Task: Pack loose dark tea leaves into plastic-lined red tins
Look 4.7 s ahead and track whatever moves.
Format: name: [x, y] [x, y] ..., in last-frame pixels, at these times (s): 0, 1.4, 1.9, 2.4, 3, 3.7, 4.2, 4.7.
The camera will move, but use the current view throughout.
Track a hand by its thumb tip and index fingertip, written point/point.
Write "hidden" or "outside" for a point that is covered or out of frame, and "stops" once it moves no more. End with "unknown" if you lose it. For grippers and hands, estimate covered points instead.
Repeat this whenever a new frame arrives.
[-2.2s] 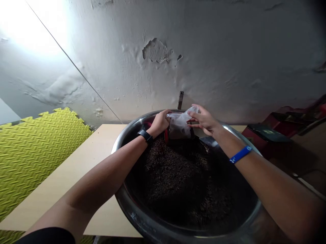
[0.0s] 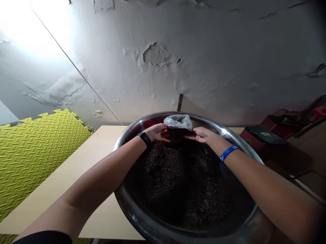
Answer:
red tea tin with plastic liner: [178, 131] [179, 133] [181, 141] [175, 135] [174, 127] [178, 133] [179, 139] [179, 138]
left hand: [169, 127]/[170, 128] [169, 125]/[169, 126] [173, 133]/[175, 134] [169, 127]/[171, 129] [161, 120]/[165, 121] [167, 126]/[169, 127] [171, 128]/[173, 131] unknown

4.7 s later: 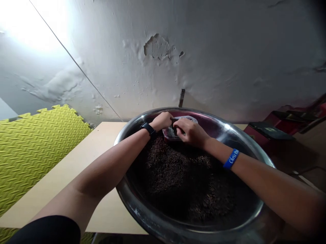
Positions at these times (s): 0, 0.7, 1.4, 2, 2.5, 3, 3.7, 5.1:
right hand: [177, 131]/[172, 129] [169, 167]/[167, 164] [167, 135]/[166, 137] [180, 132]/[178, 132] [182, 127]/[179, 128] [170, 201]/[153, 171] [164, 186]/[152, 174] [187, 144]/[188, 142]

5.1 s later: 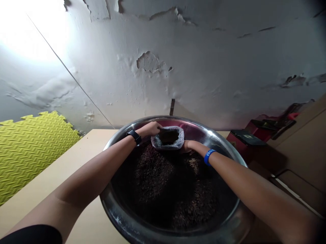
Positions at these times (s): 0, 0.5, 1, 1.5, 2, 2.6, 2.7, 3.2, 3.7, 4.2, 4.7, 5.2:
right hand: [176, 151]/[178, 149] [183, 124]/[184, 124] [169, 141]/[169, 140] [168, 193]/[155, 176] [173, 200]/[161, 194] [167, 135]/[165, 129] [167, 135]/[167, 133] [186, 133]/[188, 134] unknown

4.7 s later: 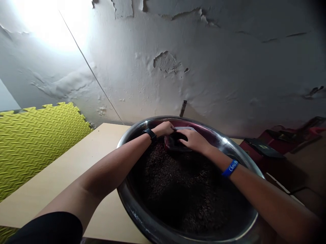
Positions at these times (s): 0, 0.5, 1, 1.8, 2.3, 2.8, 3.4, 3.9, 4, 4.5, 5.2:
right hand: [179, 140]/[177, 134] [170, 184]/[163, 170] [183, 203]/[168, 194] [179, 140]/[176, 130] [172, 150]/[166, 145] [175, 216]/[155, 188] [168, 188]/[155, 176] [181, 149]/[176, 139] [180, 148]/[176, 139] [177, 213]/[158, 184] [167, 176]/[164, 172]

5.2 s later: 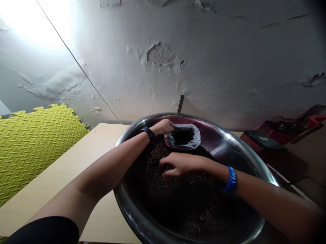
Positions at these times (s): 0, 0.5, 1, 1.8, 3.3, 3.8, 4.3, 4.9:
red tea tin with plastic liner: [182, 138] [181, 138] [179, 135] [175, 140] [176, 131] [174, 128] [178, 131] [182, 151]
left hand: [175, 130]/[173, 132] [174, 130]/[172, 133] [170, 124]/[169, 126] [164, 126]/[164, 128] [167, 120]/[165, 122] [166, 119]/[162, 120] [168, 120]/[166, 121] [181, 136]/[176, 137]
right hand: [165, 175]/[162, 171] [178, 137]/[175, 138] [186, 182]/[183, 177] [193, 185]/[184, 182] unknown

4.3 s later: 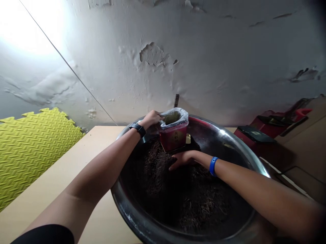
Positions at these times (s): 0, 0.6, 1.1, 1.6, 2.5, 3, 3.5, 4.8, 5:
red tea tin with plastic liner: [174, 130] [179, 149] [178, 143] [174, 133] [176, 140] [177, 138] stops
left hand: [164, 120]/[162, 121] [177, 134]/[172, 135] [173, 127]/[170, 130] [167, 123]/[166, 123] [171, 127]/[169, 129] stops
right hand: [170, 172]/[169, 163] [184, 132]/[180, 131] [184, 126]/[178, 126] [183, 210]/[163, 191] [178, 130]/[172, 124] [166, 215]/[143, 187] [168, 215]/[150, 204] [184, 226]/[152, 200] [187, 230]/[156, 211]

